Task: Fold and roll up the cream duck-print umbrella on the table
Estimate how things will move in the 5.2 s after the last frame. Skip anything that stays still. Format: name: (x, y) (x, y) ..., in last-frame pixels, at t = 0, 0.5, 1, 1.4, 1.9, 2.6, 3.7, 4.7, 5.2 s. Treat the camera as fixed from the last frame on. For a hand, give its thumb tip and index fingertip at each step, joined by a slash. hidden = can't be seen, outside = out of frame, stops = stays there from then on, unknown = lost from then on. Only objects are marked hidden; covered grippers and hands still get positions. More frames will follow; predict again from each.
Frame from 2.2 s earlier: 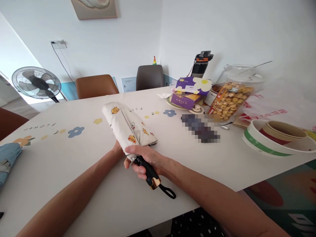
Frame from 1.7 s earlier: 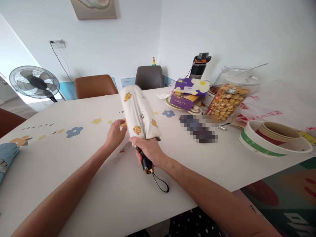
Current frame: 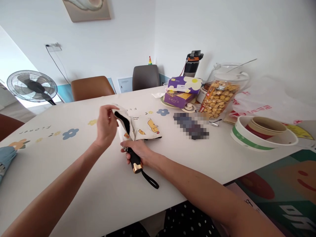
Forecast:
left hand: (114, 114)/(118, 110) (102, 131)/(103, 126) (100, 134)/(105, 131) (107, 134)/(110, 132) (111, 134)/(107, 125) (112, 135)/(106, 126) (165, 134)/(166, 135) (132, 117)/(127, 113) (116, 112)/(130, 115)
right hand: (121, 144)/(124, 146) (122, 141)/(126, 144) (128, 133)/(131, 141) (130, 133)/(134, 139) (131, 132)/(133, 138) (131, 133)/(134, 139) (132, 132)/(134, 137) (127, 141)/(131, 145) (126, 140)/(130, 147)

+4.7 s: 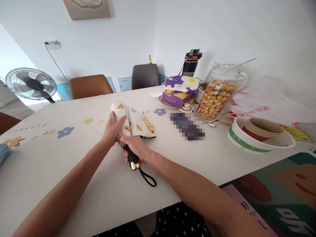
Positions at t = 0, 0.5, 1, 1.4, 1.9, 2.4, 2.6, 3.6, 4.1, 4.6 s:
cream duck-print folding umbrella: (128, 130) (123, 129) (119, 129) (127, 133) (123, 130) (122, 130) (122, 129) (126, 133) stops
left hand: (125, 115)/(121, 112) (108, 110)/(124, 114) (106, 111)/(121, 114) (122, 118)/(116, 108) (151, 140)/(151, 127) (151, 125)/(145, 132) (146, 121)/(142, 129) (99, 141)/(104, 137) (103, 142)/(106, 137) unknown
right hand: (119, 141)/(123, 144) (117, 139)/(121, 146) (113, 141)/(114, 144) (116, 141)/(119, 143) (118, 140)/(118, 143) (118, 143)/(119, 143) (117, 143)/(120, 144) (121, 131)/(121, 141) (120, 135)/(124, 140) (116, 142)/(121, 144)

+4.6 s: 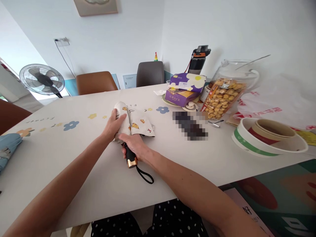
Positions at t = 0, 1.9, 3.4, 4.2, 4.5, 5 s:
right hand: (117, 137)/(122, 139) (122, 134)/(126, 135) (123, 127)/(125, 135) (118, 139)/(121, 137) (123, 132)/(129, 134) (119, 138)/(122, 140)

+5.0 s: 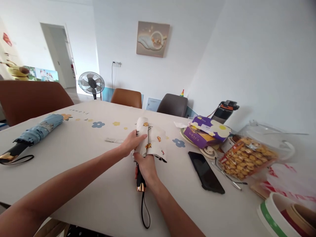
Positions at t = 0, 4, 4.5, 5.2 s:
cream duck-print folding umbrella: (145, 144) (153, 163) (158, 160) (162, 157)
left hand: (148, 135)/(144, 136) (160, 151)/(165, 160) unknown
right hand: (135, 154)/(136, 157) (169, 138)/(164, 135) (176, 137)/(166, 136) (178, 138)/(169, 138)

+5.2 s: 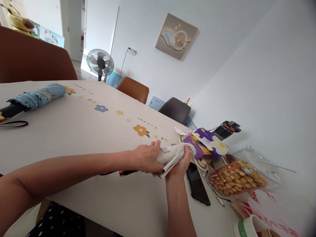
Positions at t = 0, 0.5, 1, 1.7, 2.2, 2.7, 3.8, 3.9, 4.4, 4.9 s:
cream duck-print folding umbrella: (164, 159) (170, 163) (169, 161) (165, 153) (167, 154) (167, 155) (167, 154) (167, 154) (166, 152) (162, 152)
left hand: (161, 168)/(158, 150) (169, 152)/(173, 175) (172, 166)/(167, 168) (160, 165)/(157, 156) (164, 162)/(160, 167) (161, 165)/(157, 165) (167, 159)/(159, 166) (167, 157)/(160, 167) (161, 161)/(156, 164) (141, 170)/(149, 163)
right hand: (186, 144)/(175, 142) (200, 149)/(186, 148) (197, 149)/(181, 146) (178, 143)/(171, 141) (183, 146)/(176, 142) (183, 147)/(176, 145) (178, 145)/(173, 146) (178, 145)/(173, 146) (178, 144)/(169, 146) (169, 144)/(163, 145)

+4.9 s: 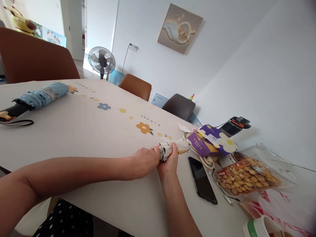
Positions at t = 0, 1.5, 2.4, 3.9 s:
left hand: (146, 168)/(153, 161) (158, 165)/(156, 160) (169, 154)/(161, 161) (168, 161)/(161, 160)
right hand: (174, 142)/(167, 143) (177, 141)/(172, 143) (182, 143)/(175, 142) (186, 142)/(175, 142)

